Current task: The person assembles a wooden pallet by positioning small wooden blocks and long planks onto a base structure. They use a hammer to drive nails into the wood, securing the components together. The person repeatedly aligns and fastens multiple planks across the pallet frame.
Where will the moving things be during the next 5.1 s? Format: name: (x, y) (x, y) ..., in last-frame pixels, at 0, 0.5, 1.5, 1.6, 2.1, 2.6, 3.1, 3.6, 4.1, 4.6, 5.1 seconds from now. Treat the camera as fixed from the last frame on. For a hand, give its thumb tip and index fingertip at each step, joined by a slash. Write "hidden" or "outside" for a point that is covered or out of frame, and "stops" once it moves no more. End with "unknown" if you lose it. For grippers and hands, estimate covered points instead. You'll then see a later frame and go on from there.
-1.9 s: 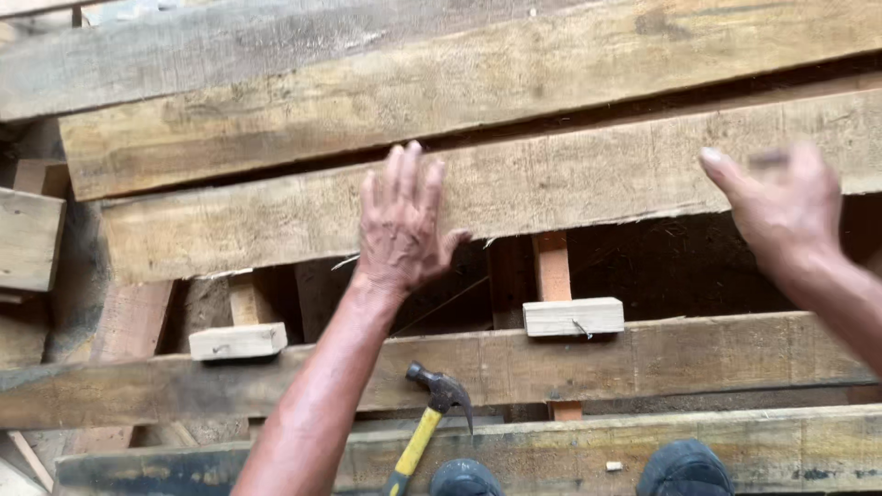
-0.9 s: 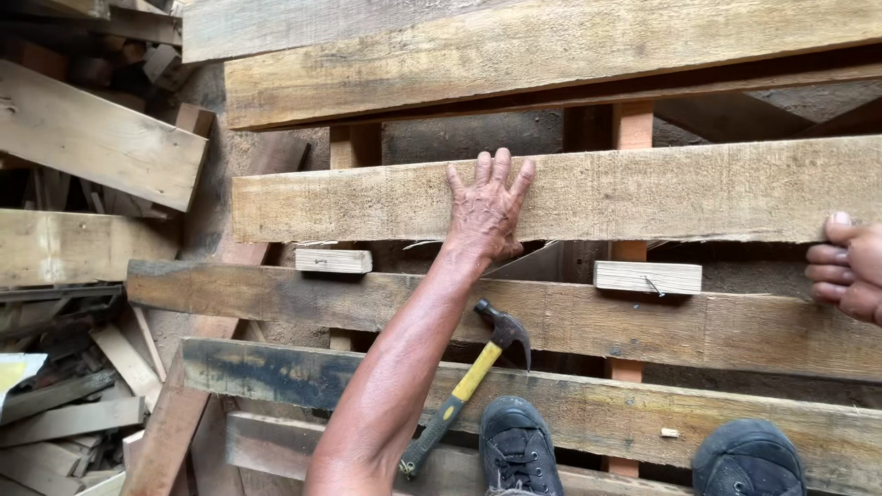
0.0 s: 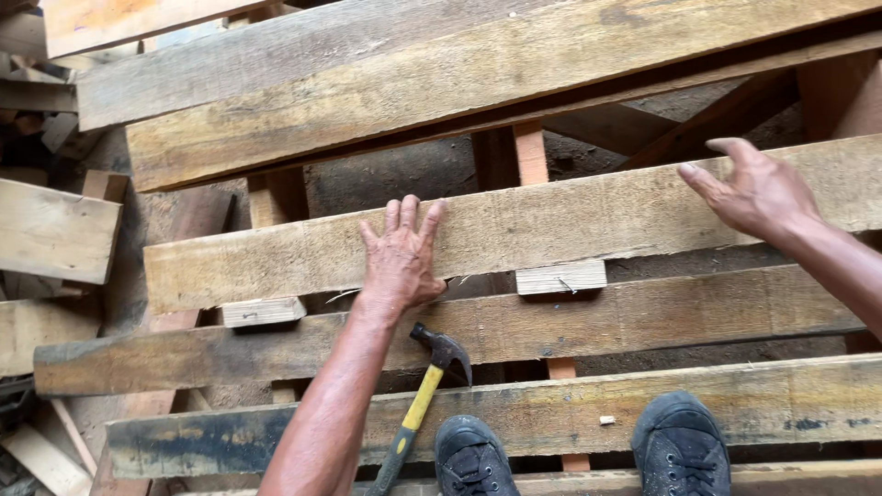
yellow-handled claw hammer: (420, 400) (420, 400) (420, 400) (420, 400) (420, 400) (420, 400) (420, 400) (422, 401) (425, 362) (514, 245) (494, 248)
bunch of steel nails: hidden hidden (631, 243) (625, 250) (614, 253) (556, 299) (547, 298) (571, 193) (562, 207) stops
left hand: (444, 289)/(440, 202) (470, 225)/(429, 212) (488, 239)/(445, 189) (488, 251)/(447, 197) (451, 336)/(421, 312) (539, 309)/(538, 321) (509, 320)/(510, 327) (433, 406)/(400, 403) (419, 394)/(428, 397) (513, 289)/(506, 266) (494, 294)/(492, 280)
right hand: (682, 165)/(713, 142) (665, 169)/(696, 168) (618, 221)/(606, 223) (608, 226)/(597, 227) (592, 221)/(594, 233) (523, 264)/(533, 276) (518, 304)/(523, 313) (544, 185)/(548, 191) (541, 199)/(544, 201) stops

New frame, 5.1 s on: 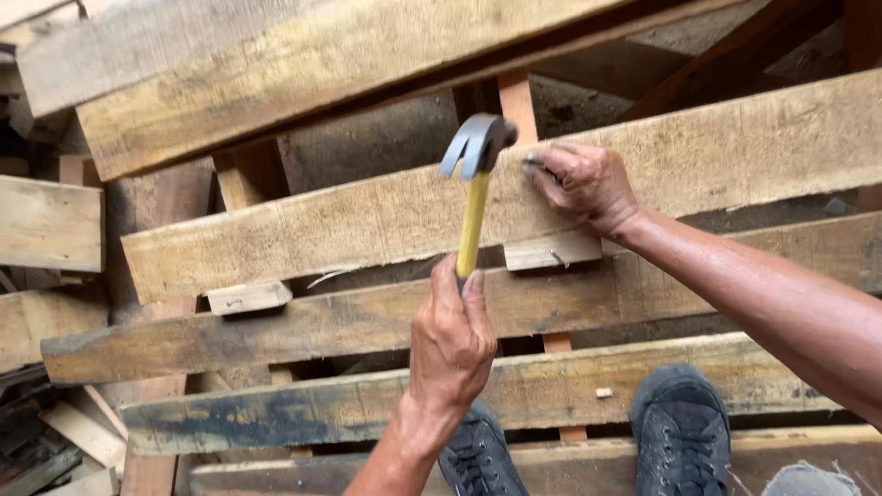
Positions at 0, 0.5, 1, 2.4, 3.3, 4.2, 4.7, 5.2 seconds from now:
yellow-handled claw hammer: (473, 220) (436, 267) (490, 227) (485, 225) (491, 228) (484, 232) (459, 253) (442, 260)
bunch of steel nails: (547, 172) (597, 100) (599, 103) (600, 98) hidden (616, 175) (569, 174) (562, 198)
left hand: (469, 277)/(469, 258) (445, 329)/(445, 321) (475, 292)/(463, 301) (473, 289)/(459, 293) (483, 295)/(456, 282) (479, 283)/(465, 297) (456, 305)/(455, 328) (446, 322)/(440, 345)
right hand: (528, 166)/(531, 161) (586, 97)/(621, 130) (589, 100)/(621, 131) (587, 98)/(616, 125) (586, 114)/(615, 131) (610, 149)/(596, 149) (547, 175)/(552, 173) (540, 203)/(542, 200)

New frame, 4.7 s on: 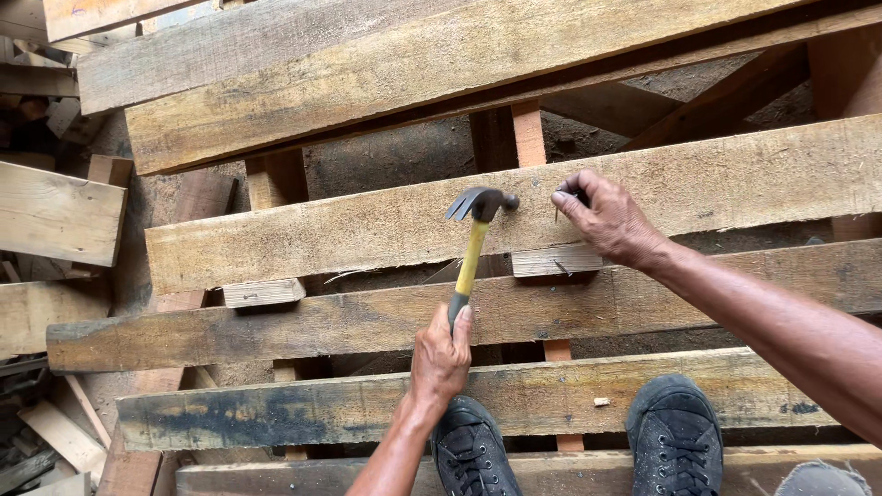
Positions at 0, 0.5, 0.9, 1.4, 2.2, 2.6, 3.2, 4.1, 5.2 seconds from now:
yellow-handled claw hammer: (471, 259) (456, 262) (506, 265) (485, 253) (485, 259) (483, 275) (502, 268) (396, 305) (494, 265)
bunch of steel nails: (575, 194) (568, 215) (566, 221) (565, 220) (562, 222) (563, 223) hidden hidden hidden
left hand: (465, 309)/(462, 332) (456, 322)/(449, 345) (487, 326)/(463, 339) (474, 319)/(455, 337) (477, 330)/(470, 336) (474, 339)/(464, 336) (484, 329)/(465, 334) (452, 353)/(447, 334) (481, 319)/(458, 330)
right hand: (555, 194)/(559, 193) (548, 219)/(549, 217) (546, 226)/(536, 219) (541, 222)/(541, 213) (542, 223)/(541, 216) (542, 223)/(542, 217) (616, 137)/(653, 172) (620, 132)/(645, 164) (620, 137)/(644, 161)

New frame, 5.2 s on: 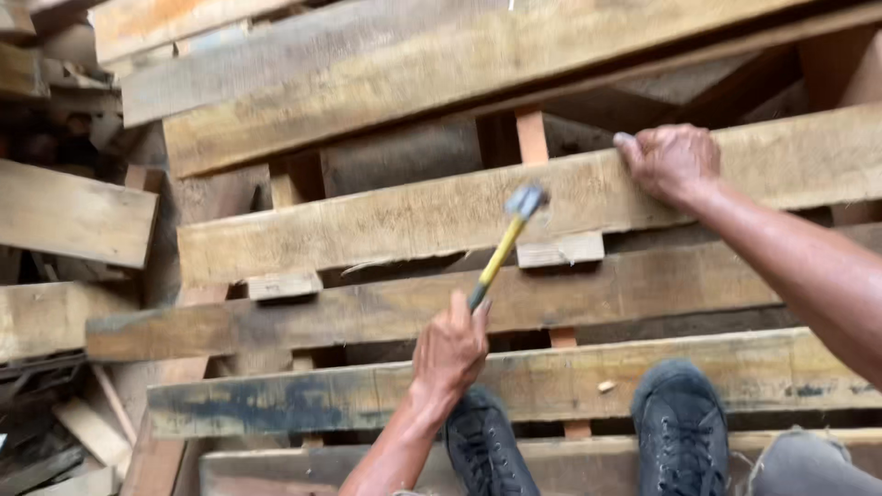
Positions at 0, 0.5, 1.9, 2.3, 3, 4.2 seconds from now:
yellow-handled claw hammer: (499, 255) (504, 238) (448, 270) (448, 270) (448, 270) (362, 301)
small wooden spacer block: (284, 285) (284, 285) (305, 242) (327, 236) stops
small wooden spacer block: (560, 249) (560, 249) (557, 252) (515, 229) (558, 191) (558, 191)
left hand: (488, 307)/(466, 318) (484, 291)/(464, 291) (347, 245)/(264, 222) (364, 227)/(302, 225) (363, 211)/(293, 204) (387, 304)/(347, 270)
right hand: (617, 136)/(642, 159) (626, 149)/(641, 146) (573, 247)/(584, 255) (531, 219)/(546, 235) (586, 178)/(630, 199) (404, 252)/(411, 272)

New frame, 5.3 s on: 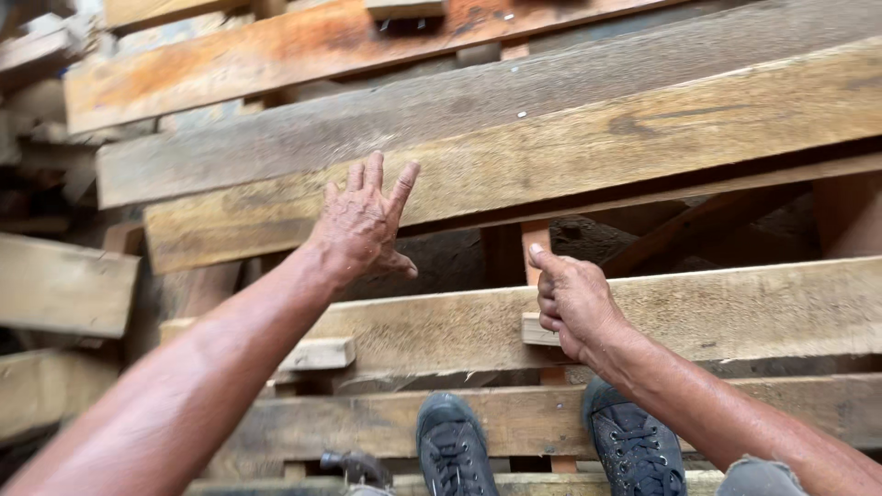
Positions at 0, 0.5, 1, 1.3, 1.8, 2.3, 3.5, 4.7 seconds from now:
yellowish plank with dark knot: (517, 163) (511, 174) (486, 76) (485, 59) stops
brown plank with red mark: (537, 211) (537, 211) (537, 211) (508, 185) (520, 181) (520, 210) (518, 193) (515, 180)
left hand: (415, 281)/(410, 166) (418, 242)/(426, 151) (403, 141)/(410, 36) (424, 175)/(378, 143) (381, 241)/(380, 161) (384, 270)/(382, 188) (377, 254)/(378, 175) (400, 133)/(369, 27)
right hand: (532, 250)/(531, 267) (586, 162)/(587, 195) (614, 64)/(608, 90) (651, 169)/(662, 192) (661, 167)/(668, 198) (667, 205)/(664, 223) (665, 187)/(664, 213) (624, 190)/(645, 208)

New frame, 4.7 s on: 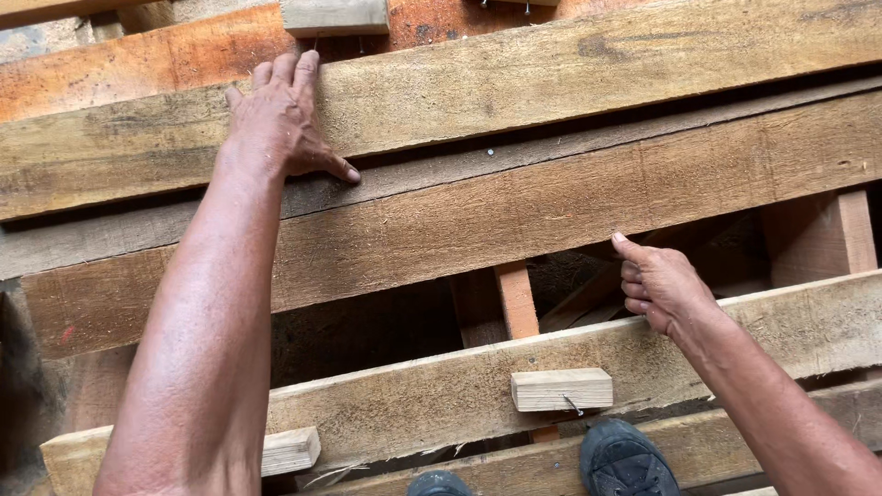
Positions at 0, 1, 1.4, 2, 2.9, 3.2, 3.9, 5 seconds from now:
yellowish plank with dark knot: (448, 92) (482, 265) (475, 234) (475, 230) (476, 242) (478, 246) (481, 241) (448, 187)
brown plank with red mark: (489, 220) (477, 199) hidden hidden hidden hidden hidden (471, 273)
left hand: (358, 181)/(308, 48) (364, 341)/(328, 237) (358, 313)/(327, 224) (360, 310)/(333, 207) (364, 315)/(336, 208) (364, 319)/(336, 208) (364, 314)/(337, 207) (326, 242)/(324, 216)
right hand: (612, 236)/(637, 258) (617, 320)/(623, 186) (622, 250)/(616, 180) (605, 264)/(602, 147) (607, 268)/(603, 145) (610, 265)/(602, 150) (613, 263)/(601, 150) (575, 231)/(603, 255)

